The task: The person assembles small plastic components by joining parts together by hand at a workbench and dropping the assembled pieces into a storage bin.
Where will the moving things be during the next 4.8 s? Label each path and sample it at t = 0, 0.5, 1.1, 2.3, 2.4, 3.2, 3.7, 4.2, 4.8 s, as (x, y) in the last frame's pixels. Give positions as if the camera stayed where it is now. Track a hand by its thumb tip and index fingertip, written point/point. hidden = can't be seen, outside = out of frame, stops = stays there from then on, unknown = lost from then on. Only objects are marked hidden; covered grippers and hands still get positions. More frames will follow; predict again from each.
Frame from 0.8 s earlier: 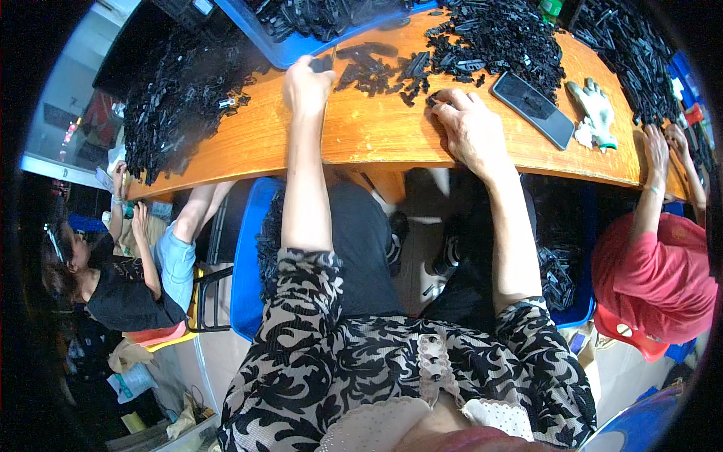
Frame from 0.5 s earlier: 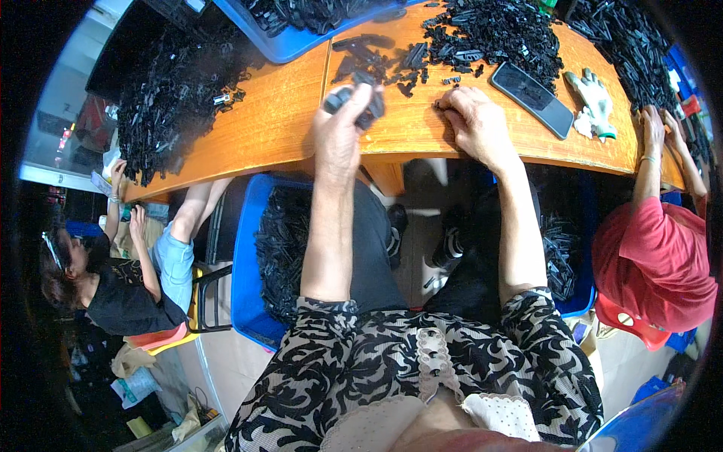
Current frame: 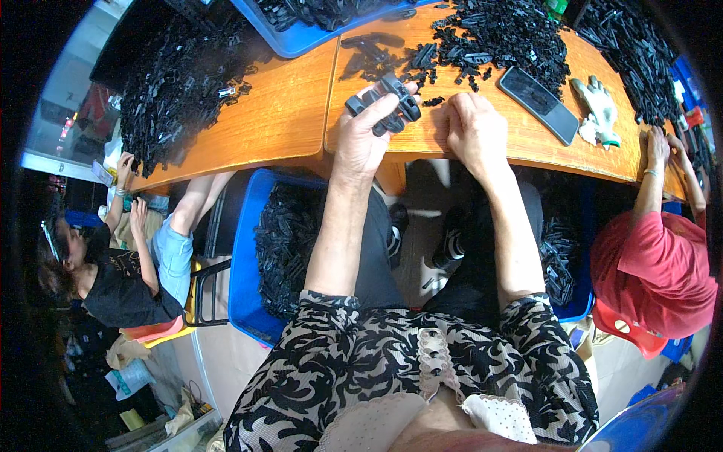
bunch of black plastic housings: (385, 105) (384, 104) (384, 108) (386, 131) (385, 131) (343, 165) (296, 189) (321, 178) (268, 259)
small black plastic clip: (434, 102) (433, 97) (411, 107) (405, 130) (404, 130) hidden hidden hidden hidden
left hand: (392, 97)/(396, 81) (387, 95)/(397, 83) (395, 104)/(399, 89) (400, 112)/(408, 125) (399, 113)/(408, 125) (359, 170)/(361, 161) (314, 199)/(309, 176) (337, 183)/(329, 168) (271, 252)/(274, 256)
right hand: (450, 119)/(452, 113) (439, 108)/(434, 96) (418, 117)/(417, 105) (428, 140)/(412, 131) (428, 139)/(412, 130) (468, 89)/(474, 77) (470, 85)/(473, 75) (469, 87)/(471, 80) (461, 92)/(469, 94)

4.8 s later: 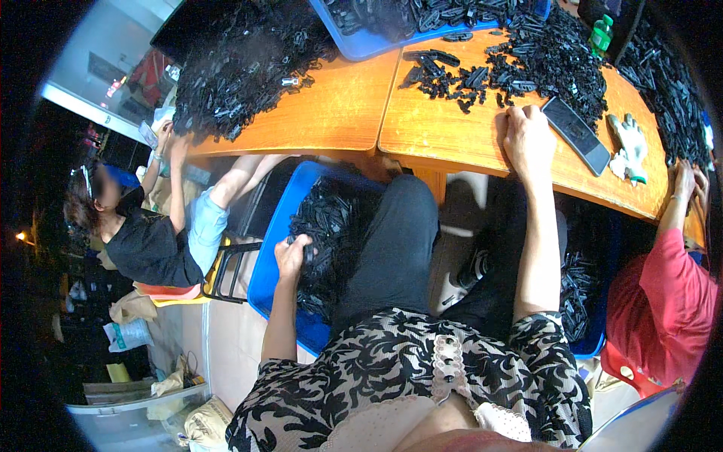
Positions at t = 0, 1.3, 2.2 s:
bunch of black plastic housings: (300, 245) (471, 123) (464, 113)
small black plastic clip: hidden (501, 115) (471, 123)
left hand: (305, 239)/(307, 244) (460, 115)/(469, 102) (456, 112)/(467, 102)
right hand: (505, 114)/(512, 118) (501, 125)/(507, 122) (477, 137)/(476, 123)

